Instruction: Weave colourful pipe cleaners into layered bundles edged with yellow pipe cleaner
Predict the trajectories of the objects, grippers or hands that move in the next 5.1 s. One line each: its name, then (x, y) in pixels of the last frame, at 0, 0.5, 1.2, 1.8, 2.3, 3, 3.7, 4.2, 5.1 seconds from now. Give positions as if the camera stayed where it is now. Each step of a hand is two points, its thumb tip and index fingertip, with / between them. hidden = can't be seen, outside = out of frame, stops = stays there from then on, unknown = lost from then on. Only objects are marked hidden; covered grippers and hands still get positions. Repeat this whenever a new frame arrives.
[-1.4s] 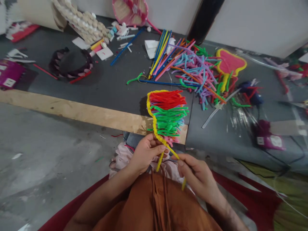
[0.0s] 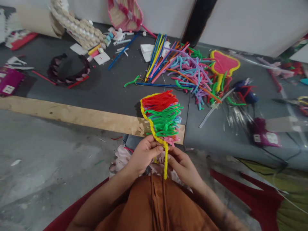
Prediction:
woven multicolour pipe cleaner fan with yellow edge: (161, 117) (162, 120) (149, 111) (145, 109) (128, 105) (133, 107) (127, 106) (118, 103) (113, 101)
left hand: (169, 147)/(166, 141) (167, 146)/(165, 143) (166, 136)/(159, 134) (157, 131)/(152, 129) (155, 129)/(145, 127) (151, 134)/(143, 123) (147, 129)/(137, 122) (152, 130)/(137, 124) (150, 129)/(134, 121)
right hand: (165, 155)/(161, 151) (163, 155)/(162, 158) (167, 160)/(162, 151) (167, 146)/(162, 144) (165, 147)/(161, 147) (169, 136)/(166, 137) (155, 146)/(150, 146) (167, 143)/(162, 144) (165, 143)/(159, 142)

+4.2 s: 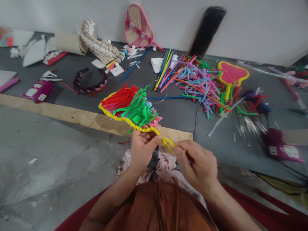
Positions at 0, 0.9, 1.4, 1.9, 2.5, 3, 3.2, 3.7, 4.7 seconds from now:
woven multicolour pipe cleaner fan with yellow edge: (132, 110) (128, 109) (133, 110) (123, 109) (128, 111) (123, 113) (128, 112) (114, 114) (120, 110)
left hand: (161, 136)/(147, 129) (160, 134)/(145, 126) (160, 141)/(147, 127) (160, 135)/(143, 125) (160, 139)/(145, 126) (157, 135)/(143, 124) (157, 139)/(143, 124) (155, 132)/(139, 124) (159, 134)/(144, 126)
right hand: (177, 149)/(172, 150) (174, 149)/(169, 147) (168, 145)/(165, 146) (167, 153)/(163, 151) (174, 141)/(173, 144) (166, 150)/(163, 153) (168, 146)/(164, 147) (166, 150)/(160, 149) (168, 148)/(163, 147)

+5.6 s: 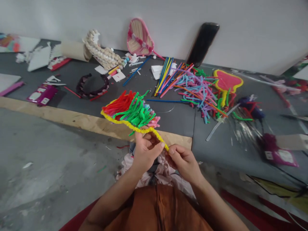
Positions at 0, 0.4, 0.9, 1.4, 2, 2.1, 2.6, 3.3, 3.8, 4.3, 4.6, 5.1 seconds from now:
woven multicolour pipe cleaner fan with yellow edge: (131, 113) (148, 117) (147, 119) (145, 120) (145, 120) (145, 120) (145, 120) (146, 117) (138, 104) (156, 111) (160, 111) (170, 110)
yellow pipe cleaner: hidden hidden hidden hidden (162, 73) (164, 72) (189, 55) (204, 95) (216, 99) (244, 109) (198, 142) (180, 142)
left hand: (165, 143)/(151, 129) (158, 140)/(157, 136) (151, 139)/(147, 135) (122, 125)/(120, 120) (160, 84)/(157, 85) (160, 87)/(158, 85) (164, 71)/(163, 74) (155, 147)/(150, 127) (130, 131)/(131, 119) (153, 134)/(148, 120) (159, 137)/(150, 115) (165, 139)/(159, 120)
right hand: (168, 149)/(167, 158) (163, 163)/(162, 172) (181, 125)/(176, 123) (175, 107)/(173, 107) (189, 100)/(187, 100) (189, 99)/(186, 98) (199, 96)/(201, 82) (202, 97)/(194, 92) (218, 87)/(211, 83) (243, 98)/(238, 90) (192, 142)/(184, 139) (164, 135)/(168, 127)

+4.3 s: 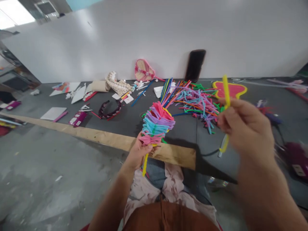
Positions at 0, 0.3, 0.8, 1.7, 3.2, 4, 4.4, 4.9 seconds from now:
woven multicolour pipe cleaner fan with yellow edge: (157, 124) (160, 125) (168, 123) (171, 128) (160, 135) (161, 135) (172, 132) (172, 132)
yellow pipe cleaner: (228, 119) (192, 151) (180, 153) (188, 153) (195, 139) (196, 143) (202, 142) (213, 146)
left hand: (154, 145)/(150, 133) (159, 148)/(152, 129) (167, 150)/(160, 133) (175, 161)/(173, 148) (147, 135)/(144, 131) (146, 134)/(143, 130) (160, 132)/(164, 127) (180, 136)/(179, 133)
right hand: (224, 109)/(219, 103) (186, 152)/(180, 149) (164, 146)/(169, 139) (177, 141)/(179, 140) (181, 133)/(180, 140) (181, 132)/(181, 139) (190, 128)/(186, 125) (201, 136)/(194, 138)

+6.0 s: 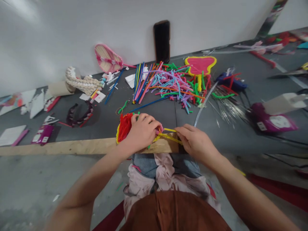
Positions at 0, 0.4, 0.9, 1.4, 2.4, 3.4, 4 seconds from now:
woven multicolour pipe cleaner fan with yellow edge: (135, 130) (135, 130) (130, 131) (131, 131) (132, 135) (138, 137) (141, 137)
yellow pipe cleaner: (200, 146) (209, 143) (195, 152) (193, 147) (189, 147) (185, 163) hidden
left hand: (155, 129)/(160, 128) (155, 129)/(157, 129) (152, 133)/(156, 132) (148, 142)/(150, 142) (150, 160)/(152, 159) (152, 159)/(155, 159) (151, 162)/(152, 161)
right hand: (179, 134)/(172, 131) (175, 136)/(169, 135) (164, 141)/(160, 143) (160, 142)/(157, 144) (153, 145)/(150, 146) (162, 156)/(159, 157) (160, 156)/(160, 156)

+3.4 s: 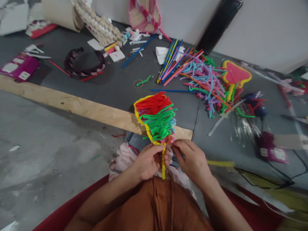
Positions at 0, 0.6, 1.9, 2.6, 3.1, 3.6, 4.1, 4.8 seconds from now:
woven multicolour pipe cleaner fan with yellow edge: (156, 119) (157, 120) (158, 119) (158, 119) (158, 118) (159, 118) (169, 124) (169, 118)
yellow pipe cleaner: (202, 160) hidden (183, 159) (192, 161) (195, 162) (180, 165) (171, 176) (173, 172)
left hand: (166, 147)/(169, 148) (165, 149)/(164, 148) (165, 148)/(165, 148) (164, 146)/(165, 145) (164, 148)/(164, 148) (161, 147)/(159, 149) (156, 150)/(153, 153) (157, 145)/(153, 148)
right hand: (175, 147)/(171, 147) (169, 145)/(167, 146) (170, 152)/(166, 151) (169, 153)/(166, 147) (170, 144)/(169, 137) (175, 141)/(173, 136) (175, 106)/(172, 102) (175, 100)/(175, 102)

